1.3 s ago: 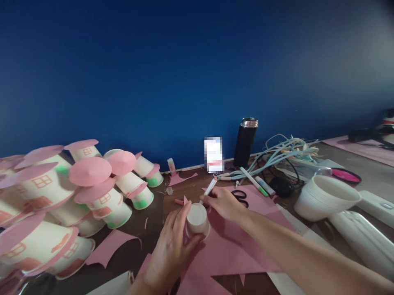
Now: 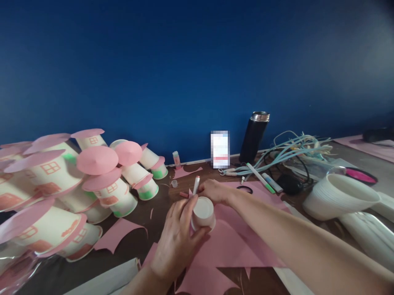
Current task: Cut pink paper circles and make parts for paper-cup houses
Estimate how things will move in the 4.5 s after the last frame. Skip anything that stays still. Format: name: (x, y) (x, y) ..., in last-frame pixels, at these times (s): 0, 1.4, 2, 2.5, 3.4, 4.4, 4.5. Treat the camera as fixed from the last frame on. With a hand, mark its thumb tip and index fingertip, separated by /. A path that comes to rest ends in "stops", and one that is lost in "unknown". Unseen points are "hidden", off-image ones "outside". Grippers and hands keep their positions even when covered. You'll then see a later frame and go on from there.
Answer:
white marker with pink end: (196, 187) (226, 194) (237, 229) (231, 250) (225, 255) (194, 262) (193, 261)
left hand: (203, 225)/(197, 197) (206, 225)/(198, 196) (206, 225)/(196, 196) (207, 226)/(196, 195) (200, 218)/(197, 195) stops
right hand: (191, 195)/(194, 199) (217, 199)/(217, 206) (224, 227)/(223, 231) (219, 246)/(211, 247) (213, 250)/(203, 244) (196, 242)/(191, 236) (196, 244)/(192, 239)

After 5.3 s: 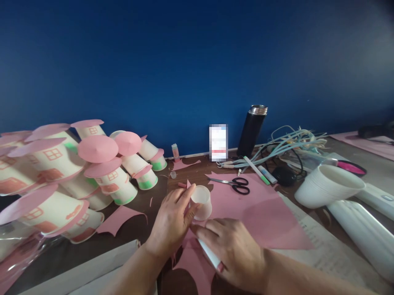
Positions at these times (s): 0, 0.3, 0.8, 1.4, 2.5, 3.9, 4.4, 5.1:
small white paper cup: (201, 202) (201, 201) (201, 202) (168, 183) (161, 186) stops
white marker with pink end: (210, 253) (257, 228) (244, 201) (246, 202) (244, 206) (297, 188) (264, 198) (269, 183)
pink marker cap: (182, 185) (182, 185) (182, 185) (182, 185) (182, 185) (203, 195) (209, 202) (217, 190)
left hand: (197, 203)/(196, 184) (197, 203)/(195, 184) (200, 209)/(196, 187) (172, 186)/(160, 172) (137, 179)/(143, 180) (203, 196)/(208, 193) (205, 201)/(211, 198) (204, 198)/(205, 186)
right hand: (213, 256)/(194, 237) (240, 221)/(225, 206) (229, 199)/(223, 192) (231, 200)/(225, 189) (229, 202)/(224, 188) (248, 198)/(238, 197) (234, 203)/(229, 209) (236, 191)/(228, 190)

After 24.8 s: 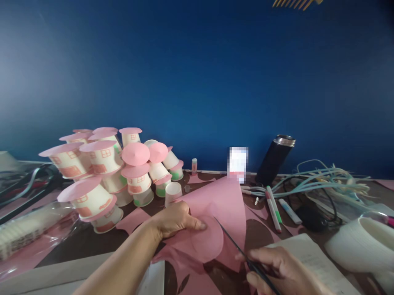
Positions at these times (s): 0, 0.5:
left hand: (208, 227)/(183, 222) (211, 236)/(183, 228)

